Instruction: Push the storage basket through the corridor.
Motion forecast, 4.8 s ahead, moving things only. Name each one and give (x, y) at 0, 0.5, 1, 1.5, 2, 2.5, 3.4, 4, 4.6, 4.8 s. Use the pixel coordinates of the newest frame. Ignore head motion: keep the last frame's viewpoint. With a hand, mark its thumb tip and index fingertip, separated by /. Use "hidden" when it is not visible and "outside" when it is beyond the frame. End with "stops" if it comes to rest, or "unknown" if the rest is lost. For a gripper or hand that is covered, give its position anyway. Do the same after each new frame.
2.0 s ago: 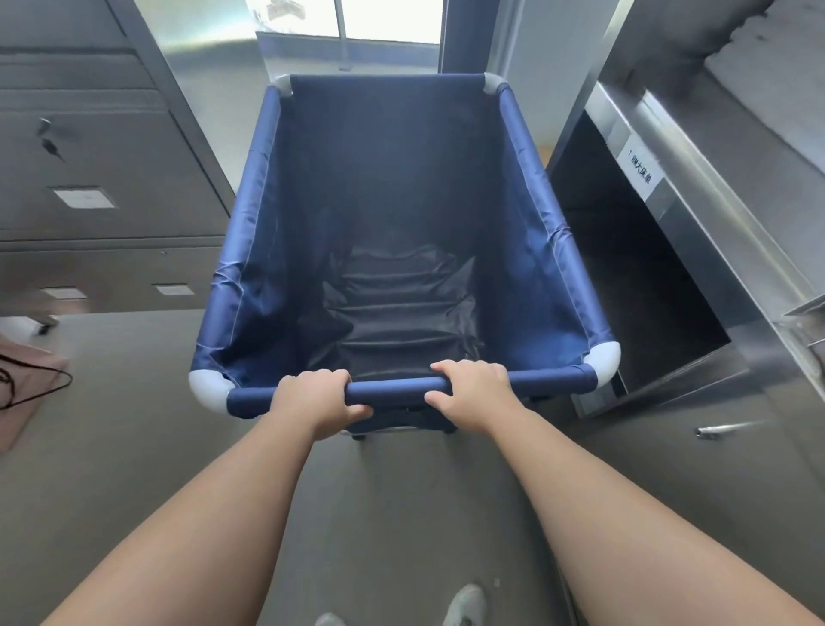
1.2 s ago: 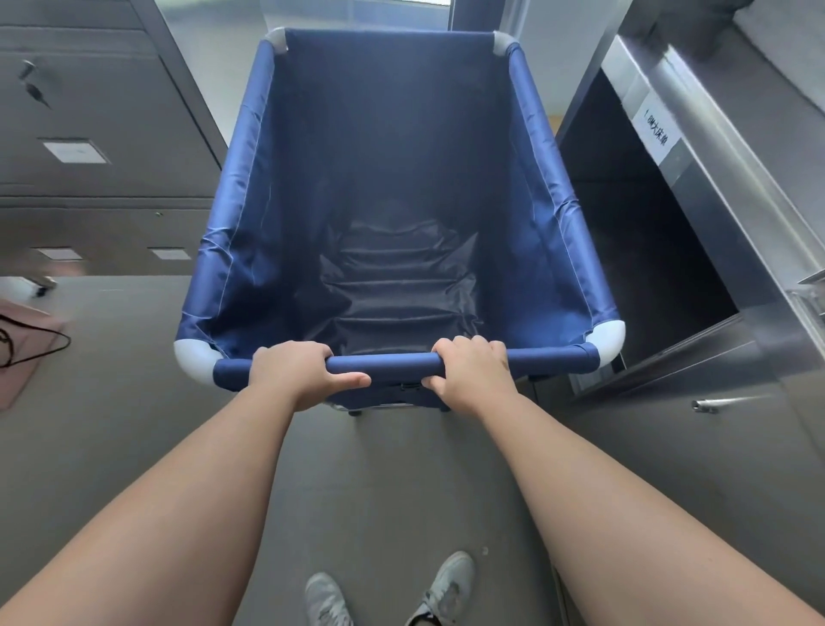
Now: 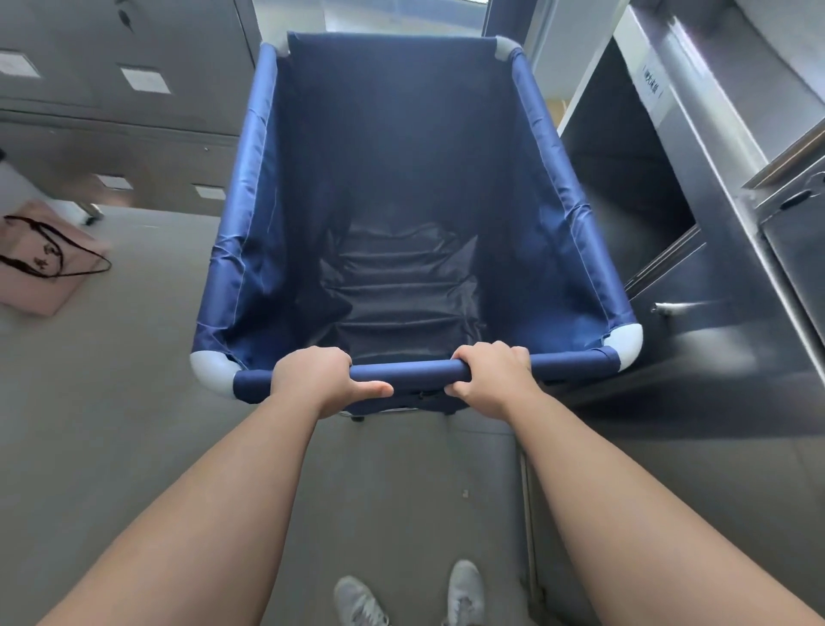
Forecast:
blue fabric storage basket cart: (402, 216) (404, 254) (373, 284) (296, 331) (201, 366) (141, 341) (136, 240) (53, 249) (39, 231) (36, 235)
left hand: (390, 384)/(340, 388) (408, 435)/(351, 441) (417, 481)/(357, 497) (368, 533)/(308, 560) (380, 528)/(331, 570) (341, 480)/(296, 525) (285, 403)/(247, 455) (261, 360)/(233, 411) (252, 339)/(232, 387) (253, 330)/(236, 376)
right hand: (448, 377)/(452, 366) (463, 415)/(465, 397) (476, 448)/(473, 428) (428, 485)/(424, 466) (424, 453)/(411, 438) (382, 408)/(369, 397) (322, 350)/(313, 339) (294, 304)/(279, 306) (271, 284)/(257, 285) (265, 277)/(249, 280)

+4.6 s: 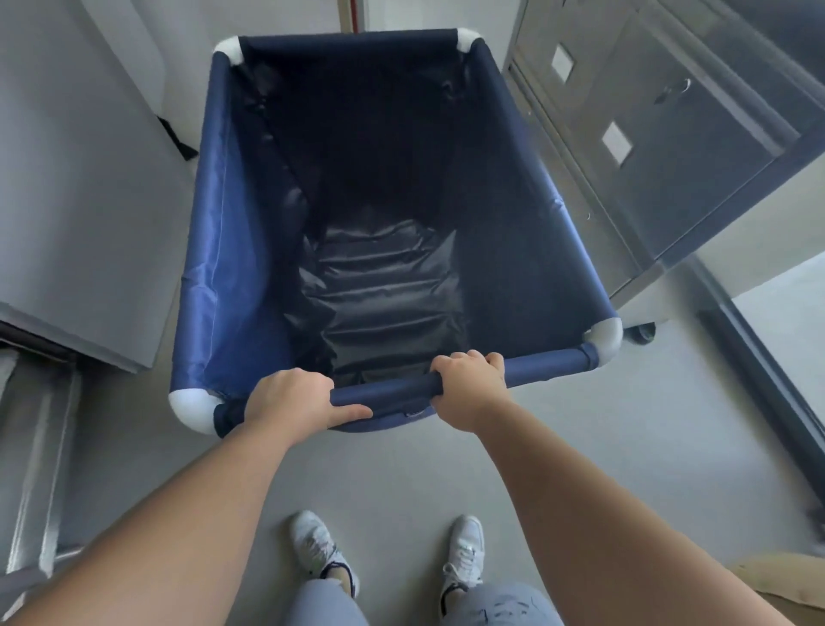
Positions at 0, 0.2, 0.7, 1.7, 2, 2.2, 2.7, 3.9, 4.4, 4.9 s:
blue fabric storage basket cart: (370, 217) (365, 217) (347, 201) (288, 131) (272, 106) (266, 92) (244, 51) outside outside outside
left hand: (369, 405)/(322, 408) (379, 400)/(333, 406) (392, 372)/(343, 385) (350, 276)/(309, 296) (333, 246)/(295, 265) (320, 227)/(283, 243) (286, 169)/(253, 191) (217, 67)/(193, 81) (206, 29)/(185, 51) (193, 5)/(171, 15)
right hand: (438, 388)/(434, 373) (444, 378)/(437, 361) (448, 338)/(438, 329) (400, 253)/(397, 246) (383, 225)/(381, 220) (367, 205)/(366, 200) (331, 162)/(330, 156) (261, 67)/(264, 63) (249, 35)/(251, 31) (233, 5)/(235, 2)

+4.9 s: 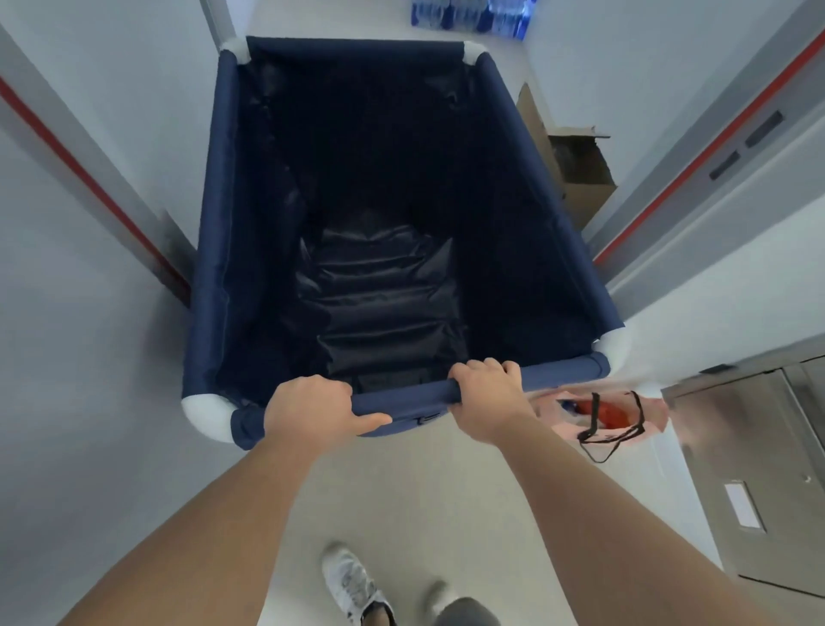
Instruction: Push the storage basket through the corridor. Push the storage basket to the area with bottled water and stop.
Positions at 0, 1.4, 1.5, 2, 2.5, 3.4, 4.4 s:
blue fabric storage basket cart: (374, 223) (370, 44) (370, 36) (390, 5) outside outside outside
left hand: (385, 412)/(337, 414) (359, 164)/(330, 170) (357, 153)/(328, 158) (352, 104)/(325, 108) (361, 66)/(336, 70) (380, 12)/(360, 13) outside
right hand: (450, 396)/(451, 381) (409, 169)/(412, 164) (406, 158)/(409, 154) (396, 116)/(400, 114) (403, 83)/(406, 78) (412, 28)/(418, 27) outside

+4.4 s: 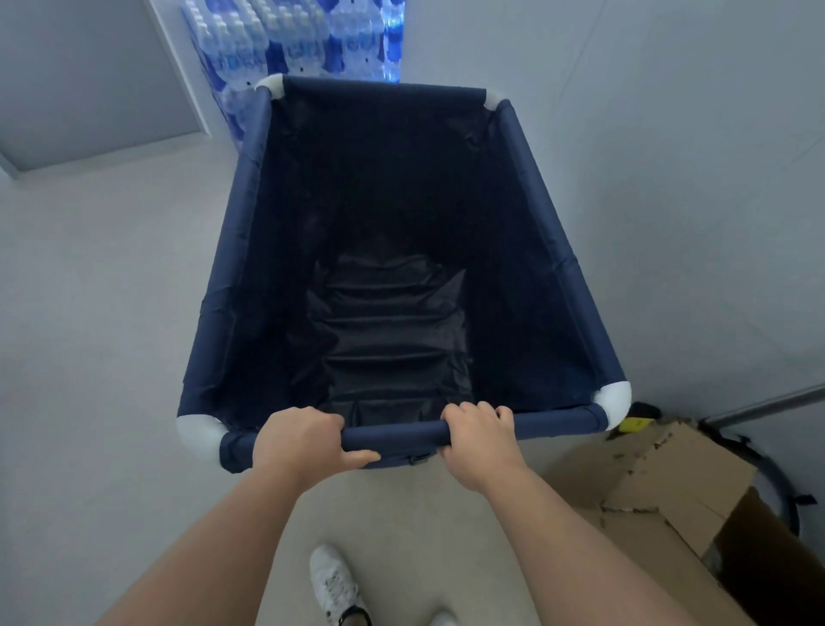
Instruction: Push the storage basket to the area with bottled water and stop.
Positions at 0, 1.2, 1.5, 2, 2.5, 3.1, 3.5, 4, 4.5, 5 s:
blue fabric storage basket cart: (391, 256) (404, 160) (406, 148) (407, 118) (421, 104) (451, 101) (463, 96) (464, 89) (495, 81) (485, 78)
left hand: (375, 449)/(333, 442) (379, 305)/(340, 304) (377, 285)/(341, 284) (370, 238)/(339, 241) (384, 214)/(353, 220) (456, 215)/(420, 224) (485, 206)/(449, 218) (514, 194)/(478, 210) (535, 185)/(502, 197) (532, 181)/(501, 197)
right hand: (439, 435)/(444, 420) (427, 302)/(435, 293) (425, 285)/(433, 278) (415, 243)/(424, 239) (426, 223)/(434, 218) (493, 214)/(494, 209) (520, 204)/(518, 200) (546, 187)/(537, 186) (564, 176)/(555, 176) (560, 173)/(550, 173)

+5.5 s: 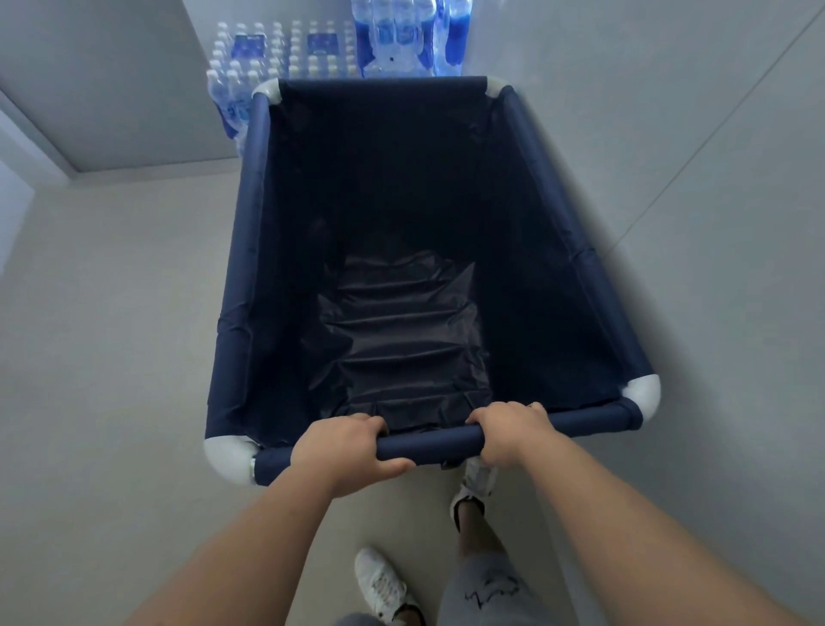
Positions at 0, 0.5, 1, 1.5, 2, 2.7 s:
left hand: (412, 461)/(385, 436) (408, 458)/(373, 446) (409, 459)/(369, 452) (411, 459)/(370, 450) (409, 457)/(374, 449) (358, 231)/(365, 228)
right hand: (487, 449)/(467, 427) (488, 467)/(486, 443) (486, 469)/(488, 437) (487, 467)/(486, 435) (488, 465)/(484, 436) (485, 458)/(480, 438)

